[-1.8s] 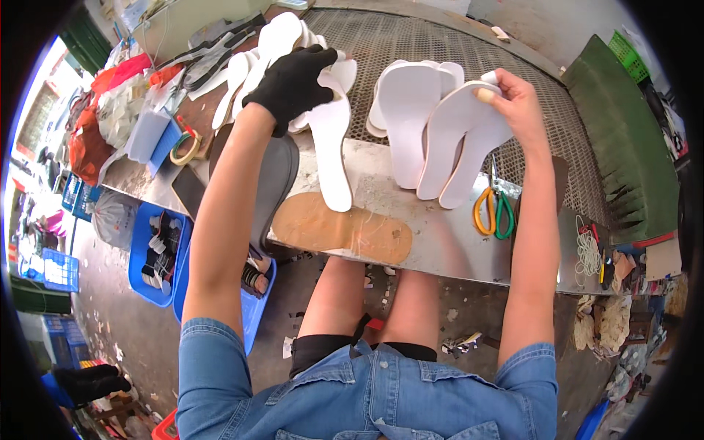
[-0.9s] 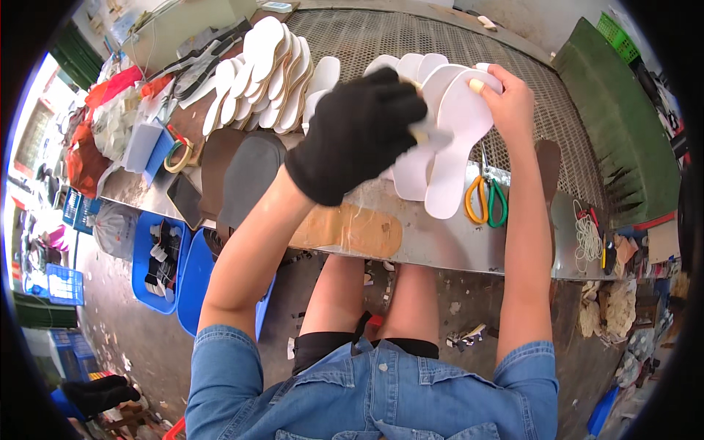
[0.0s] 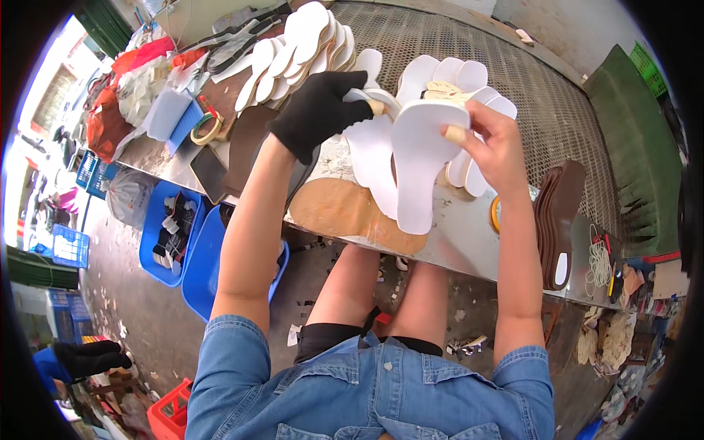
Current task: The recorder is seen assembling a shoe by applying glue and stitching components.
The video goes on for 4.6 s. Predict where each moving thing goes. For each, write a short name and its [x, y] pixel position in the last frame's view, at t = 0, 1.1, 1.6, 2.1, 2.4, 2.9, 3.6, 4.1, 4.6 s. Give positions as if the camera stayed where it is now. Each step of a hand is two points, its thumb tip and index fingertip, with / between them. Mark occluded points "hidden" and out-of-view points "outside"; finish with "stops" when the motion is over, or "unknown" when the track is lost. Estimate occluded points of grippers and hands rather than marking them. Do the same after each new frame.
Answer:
white insole: [418, 163] [404, 176] [355, 170] [372, 121] [367, 133] stops
white insole: [374, 102] [412, 113] [439, 137] [460, 122] [429, 136] [406, 138] [377, 178] [425, 215] [425, 228]
left hand: [367, 105]/[359, 76] [371, 151]/[379, 138] [346, 123]/[351, 97] [415, 151]/[416, 155] [426, 144]/[427, 147] [395, 138]/[394, 138] [362, 182]/[364, 176] [414, 254]/[403, 218] [407, 261]/[400, 227]
right hand: [453, 133]/[454, 117] [435, 98]/[425, 96] [427, 112]/[446, 101] [456, 168]/[475, 149] [443, 176]/[452, 159] [450, 156]/[452, 152] [444, 204]/[451, 204] [445, 224]/[447, 229] [450, 231]/[452, 236]

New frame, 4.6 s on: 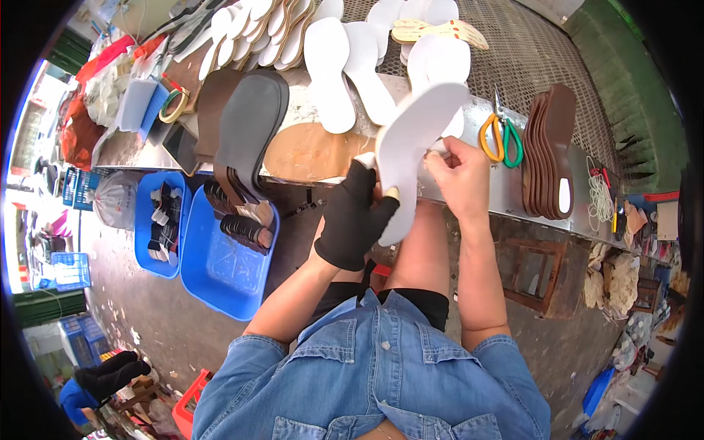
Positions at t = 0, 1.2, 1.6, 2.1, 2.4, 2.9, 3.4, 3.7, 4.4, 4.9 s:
white insole with printed cream underside: [451, 66] [451, 66] [451, 66] [453, 71] [464, 53] [427, 89] stops
white insole: [407, 156] [379, 90] [377, 75] [374, 68] [374, 48] [379, 77] stops
white insole: [420, 64] [420, 64] [420, 64] [420, 64] [413, 63] [413, 106] stops
brown leather insole cover with dark grey backing: [251, 121] [251, 121] [251, 121] [251, 121] [251, 121] [256, 120] [248, 121] [376, 196] [396, 232] [410, 233]
left hand: [391, 191]/[378, 156] [364, 101]/[361, 96] [366, 109]/[362, 84] [423, 120]/[395, 104] [415, 84]/[394, 59] [236, 111]/[222, 105] [225, 110]/[227, 101] [343, 209]/[350, 168] [381, 210]/[388, 204] [408, 215]/[411, 202]
right hand: [435, 156]/[438, 163] [419, 223]/[416, 233] [430, 213]/[428, 207] [472, 119]/[466, 116] [479, 113]/[471, 108] [466, 146]/[468, 136] [386, 219]/[384, 200] [405, 197]/[401, 165] [575, 166]/[563, 165] [571, 170]/[561, 168]

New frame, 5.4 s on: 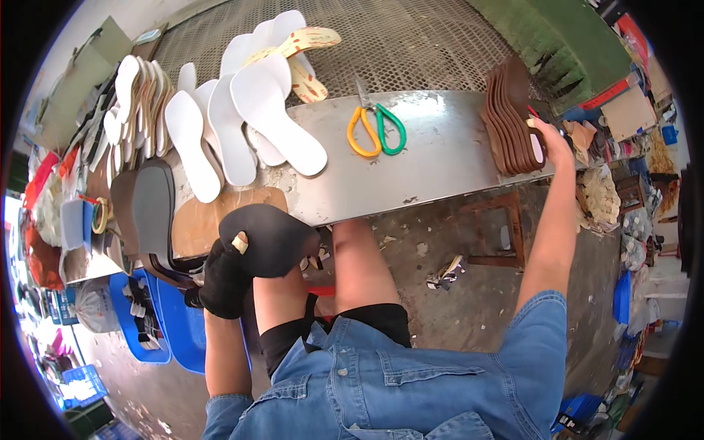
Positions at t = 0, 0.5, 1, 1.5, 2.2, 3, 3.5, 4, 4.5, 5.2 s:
white insole with printed cream underside: [275, 121] [275, 115] [337, 162] [264, 246] [254, 214] [236, 215] [232, 223] [218, 200] [228, 215] [243, 214]
brown leather insole cover with dark grey backing: [267, 240] [226, 247] [183, 247] [160, 230] [162, 265] [156, 258] [147, 274] [133, 258] [147, 272] [157, 262]
left hand: [235, 238]/[247, 226] [233, 228]/[245, 217] [211, 219]/[220, 199] [199, 216]/[227, 201] [197, 204]/[212, 183] [234, 264]/[240, 238] [235, 259]/[235, 235] [233, 240]/[229, 213] [220, 236]/[222, 205] [250, 247]/[252, 225]
right hand: [529, 118]/[525, 123] [300, 133]/[300, 102] [342, 157]/[339, 135] [283, 270]/[279, 237] [291, 254]/[290, 237] [260, 248]/[271, 235] [251, 237]/[242, 198] [255, 236]/[255, 214] [254, 241]/[262, 233] [254, 198]/[276, 206]

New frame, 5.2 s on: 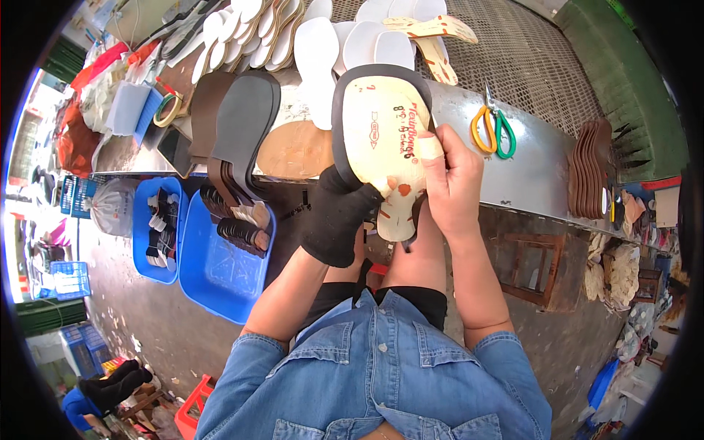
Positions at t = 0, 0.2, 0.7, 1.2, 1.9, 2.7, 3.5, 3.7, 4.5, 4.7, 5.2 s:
white insole with printed cream underside: [391, 152] [393, 154] [435, 232] [419, 88] [402, 66] [405, 143] [425, 200] [433, 189] [399, 156] [398, 175] [382, 215]
brown leather insole cover with dark grey backing: [342, 148] [344, 148] [402, 216] [395, 186] [396, 166] [364, 233] [365, 259] [349, 238] [342, 87] [355, 91] [415, 108]
left hand: [392, 185]/[393, 166] [381, 174]/[387, 156] [376, 184]/[402, 148] [379, 158]/[386, 151] [389, 200]/[376, 147] [384, 201]/[395, 164] [371, 244]/[408, 171] [374, 208]/[404, 152] [353, 111]/[369, 99] [366, 118]/[385, 110] [367, 127]/[400, 131]
right hand: [422, 141]/[431, 157] [425, 161]/[423, 169] [445, 169]/[411, 173] [397, 178]/[402, 155] [424, 165]/[420, 177] [439, 162]/[444, 135] [480, 179]/[480, 158] [480, 184]/[483, 167] [477, 181]/[481, 169] [456, 178]/[463, 163] [435, 172]/[441, 157]

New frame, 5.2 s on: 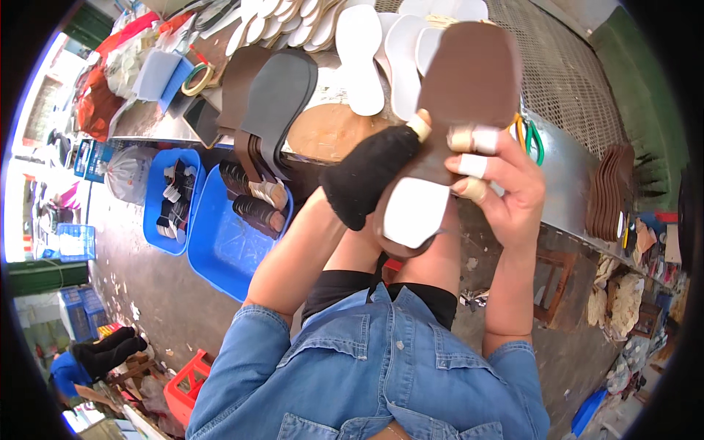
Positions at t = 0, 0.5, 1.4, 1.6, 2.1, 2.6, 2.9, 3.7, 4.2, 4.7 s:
white insole with printed cream underside: [418, 205] [415, 178] [412, 192] [411, 203] [414, 200] [414, 186] [427, 173] [432, 157] [402, 118] [430, 140]
brown leather insole cover with dark grey backing: [462, 104] [432, 79] [435, 86] [457, 92] [457, 96] [411, 86] [354, 82] [345, 85] [360, 105] [392, 121]
left hand: [414, 115]/[442, 125] [425, 125]/[431, 124] [418, 128]/[440, 115] [426, 143]/[452, 127] [429, 140]/[437, 125] [423, 121]/[417, 106] [429, 142]/[429, 123] [411, 122]/[408, 111] [394, 117]/[401, 109] [427, 157]/[432, 148]
right hand: [475, 168]/[482, 154] [452, 221]/[465, 179] [437, 240]/[444, 135] [438, 209]/[433, 130] [436, 163]/[437, 116] [421, 166]/[431, 160] [449, 170]/[448, 180] [450, 172]/[450, 159] [465, 184]/[467, 166] [455, 147]/[450, 164]

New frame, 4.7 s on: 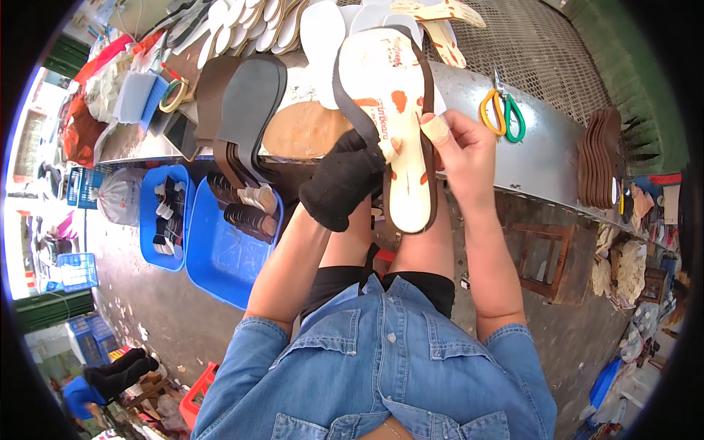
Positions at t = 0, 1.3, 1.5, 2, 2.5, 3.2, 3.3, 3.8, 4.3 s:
white insole with printed cream underside: [396, 123] [436, 148] [448, 147] [454, 148] [429, 87] [429, 95] [423, 96] stops
brown leather insole cover with dark grey backing: [354, 110] [411, 109] [427, 101] [441, 114] [421, 88] [419, 90] [418, 87] stops
left hand: [395, 141]/[401, 131] [428, 152]/[415, 152] [434, 153]/[426, 154] [441, 169]/[439, 154] [417, 147]/[415, 116] [410, 148]/[408, 109] [407, 149]/[406, 111] [399, 144]/[407, 102] [394, 148]/[405, 107]
right hand: [422, 127]/[421, 145] [451, 130]/[439, 111] [473, 128]/[425, 119] [471, 130]/[446, 118] [438, 121]/[451, 100] [421, 128]/[431, 128] [419, 121]/[431, 117] [426, 106]/[433, 101] [418, 118]/[424, 123]

